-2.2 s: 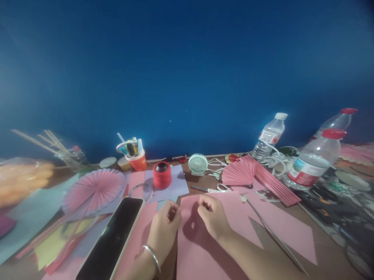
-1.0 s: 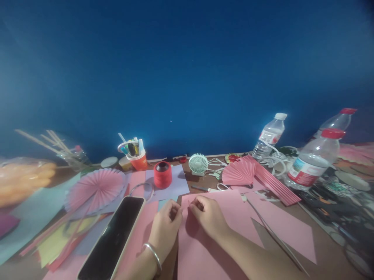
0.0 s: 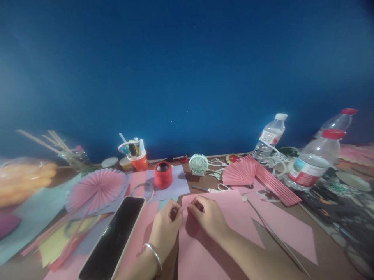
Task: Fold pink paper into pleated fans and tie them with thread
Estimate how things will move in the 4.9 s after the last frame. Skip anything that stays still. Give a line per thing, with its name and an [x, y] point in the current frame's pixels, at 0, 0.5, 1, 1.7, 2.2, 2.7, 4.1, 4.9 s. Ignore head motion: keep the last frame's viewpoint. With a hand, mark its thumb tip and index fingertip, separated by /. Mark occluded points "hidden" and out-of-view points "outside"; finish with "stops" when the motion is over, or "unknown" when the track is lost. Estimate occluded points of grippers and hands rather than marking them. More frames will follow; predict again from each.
right hand: [195, 207]/[196, 214] [195, 208]/[195, 216] [198, 208]/[201, 214] [196, 207]/[197, 214] [198, 208]/[199, 214] [195, 207]/[196, 213] [193, 208]/[190, 214] [194, 214]/[191, 219]

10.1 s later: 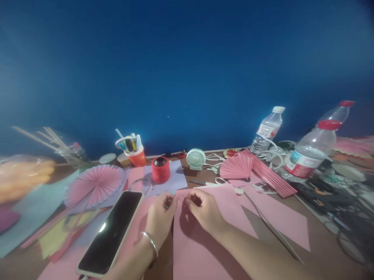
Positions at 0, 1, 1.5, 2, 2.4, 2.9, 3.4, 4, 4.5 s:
right hand: [189, 202]/[188, 207] [191, 199]/[188, 203] [195, 201]/[195, 205] [192, 198]/[190, 204] [198, 198]/[199, 201] [196, 199]/[197, 202] [196, 197]/[197, 201] [194, 196]/[192, 200] [189, 199]/[187, 203]

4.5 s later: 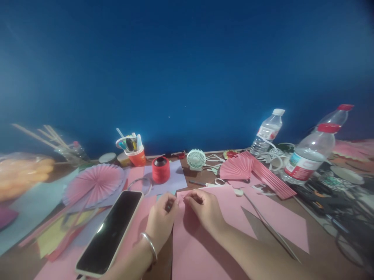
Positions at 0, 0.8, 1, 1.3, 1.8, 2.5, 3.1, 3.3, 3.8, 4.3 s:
thin pink paper strip: [181, 198] [185, 198] [184, 198] [183, 195] [182, 196] [185, 194] [187, 192] [183, 195] [182, 196] [185, 194]
left hand: [178, 199]/[177, 208] [177, 198]/[175, 207] [176, 198]/[175, 207] [175, 197]/[173, 205] [175, 197]/[173, 204] [175, 197]/[173, 203] [176, 194]/[175, 199] [176, 194]/[176, 200] stops
right hand: [189, 198]/[187, 202] [196, 199]/[196, 203] [194, 198]/[194, 203] [195, 192]/[194, 196] [194, 193]/[194, 201] [199, 189]/[197, 194] [199, 192]/[197, 195] [194, 198]/[191, 199] [191, 200]/[189, 202] [197, 195]/[195, 198]

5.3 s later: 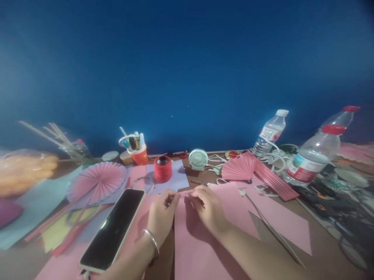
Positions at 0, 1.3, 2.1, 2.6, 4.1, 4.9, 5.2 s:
right hand: [193, 196]/[193, 202] [196, 196]/[194, 202] [198, 193]/[196, 198] [197, 196]/[196, 201] [200, 195]/[199, 200] [198, 193]/[198, 199] [201, 191]/[201, 196]

